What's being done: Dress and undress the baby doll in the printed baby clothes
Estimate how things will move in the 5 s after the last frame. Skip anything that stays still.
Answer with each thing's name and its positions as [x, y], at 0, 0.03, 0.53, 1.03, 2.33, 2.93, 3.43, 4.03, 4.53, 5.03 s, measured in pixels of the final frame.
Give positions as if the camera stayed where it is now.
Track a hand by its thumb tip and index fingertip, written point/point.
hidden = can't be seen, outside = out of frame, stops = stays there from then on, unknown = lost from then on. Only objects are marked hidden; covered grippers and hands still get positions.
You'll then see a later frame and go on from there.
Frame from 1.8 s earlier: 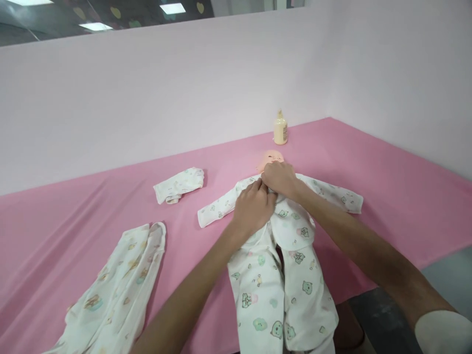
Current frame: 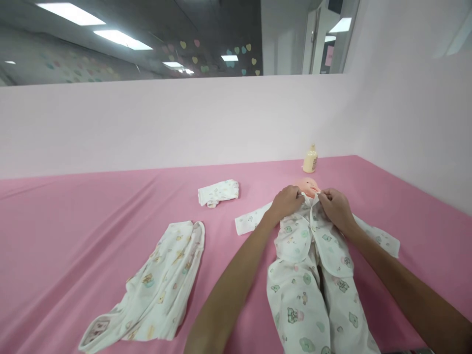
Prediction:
printed baby shirt: [313, 230] [313, 230] [313, 235] [311, 237] [313, 229] [314, 233] [314, 234] [316, 232] [312, 228] [329, 220]
left hand: [302, 200]/[298, 203] [301, 199]/[297, 202] [306, 209]/[301, 210] [299, 210]/[301, 216] [307, 201]/[304, 208] [294, 204]/[289, 208] [312, 226]/[313, 227] [307, 226]/[304, 223] [287, 212]/[285, 210] [249, 200]/[251, 200]
right hand: [319, 197]/[320, 200] [318, 197]/[320, 199] [313, 210]/[318, 216] [310, 213]/[314, 218] [314, 209]/[321, 210] [319, 226]/[329, 219] [317, 224]/[321, 231] [318, 224]/[320, 229] [331, 220]/[336, 226] [375, 215]/[383, 223]

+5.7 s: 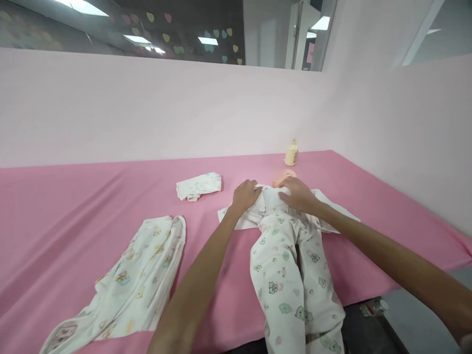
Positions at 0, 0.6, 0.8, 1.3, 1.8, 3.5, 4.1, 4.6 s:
printed baby shirt: [269, 206] [251, 214] [249, 216] [252, 218] [249, 221] [320, 209] [329, 208] [331, 215]
baby doll: [286, 206] [289, 206] [291, 206] [297, 204] [297, 205] [290, 202] stops
left hand: [260, 188]/[257, 191] [248, 194]/[245, 199] [245, 196]/[241, 202] [245, 199]/[241, 202] [243, 198]/[239, 203] [251, 178]/[248, 178] [309, 200]/[309, 197] [328, 208]/[327, 209]
right hand: [282, 193]/[280, 190] [266, 210]/[258, 197] [268, 205]/[261, 192] [271, 200]/[268, 188] [255, 207]/[250, 200] [357, 216]/[361, 223] [389, 211]/[389, 214] [351, 203]/[350, 207]

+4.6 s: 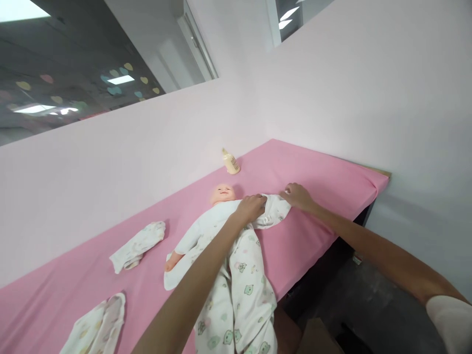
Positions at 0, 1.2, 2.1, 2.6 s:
printed baby shirt: [271, 210] [277, 214] [279, 216] [280, 223]
left hand: [261, 208]/[264, 208] [268, 209]/[271, 207] [262, 202]/[262, 198] [274, 206]/[271, 196]
right hand: [281, 192]/[286, 194] [281, 198]/[286, 202] [295, 197]/[301, 200] [288, 203]/[290, 206]

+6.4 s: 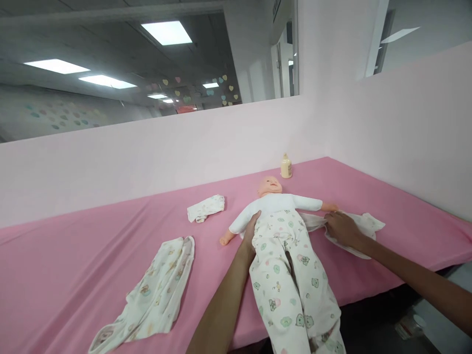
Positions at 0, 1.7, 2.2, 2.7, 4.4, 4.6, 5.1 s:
printed baby shirt: [350, 232] [384, 205] stops
printed baby pants: [291, 273] [291, 273] [295, 281] [294, 283] [302, 304] [303, 304] [303, 308]
right hand: [331, 224]/[329, 226] [302, 237]/[298, 224] [294, 226]/[292, 216] [297, 227]/[301, 227] [309, 253]/[314, 254] [308, 250]/[313, 251] [318, 264]/[310, 250]

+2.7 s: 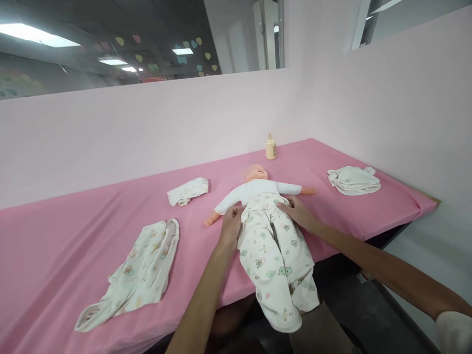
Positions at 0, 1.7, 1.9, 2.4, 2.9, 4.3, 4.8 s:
printed baby pants: [274, 251] [279, 273] [280, 274] [280, 277] [283, 278] [294, 292] [294, 309]
left hand: [248, 209]/[245, 212] [258, 254]/[250, 254] [258, 250]/[249, 255] [257, 259]/[252, 248] [276, 305]/[253, 246] [281, 324]/[267, 291] [282, 325]/[276, 314]
right hand: [278, 203]/[282, 203] [288, 225]/[293, 225] [287, 222]/[292, 223] [296, 233]/[289, 222] unknown

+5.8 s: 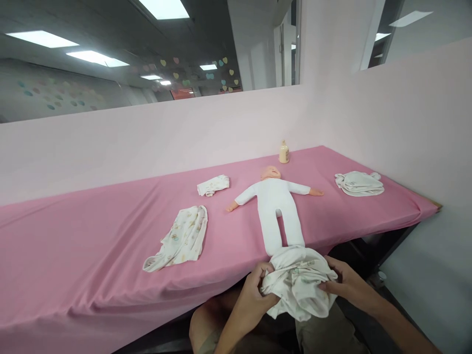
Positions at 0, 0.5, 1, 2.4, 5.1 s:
printed baby pants: [299, 283] [298, 241] [290, 219] [308, 323] [288, 185]
left hand: [276, 293]/[272, 279] [273, 222]/[271, 212] [276, 195]/[270, 201] [289, 312]/[281, 315] [239, 143]/[230, 147]
right hand: [318, 285]/[308, 267] [330, 217]/[324, 219] [316, 195]/[308, 193] [352, 313]/[347, 314] [321, 137]/[338, 133]

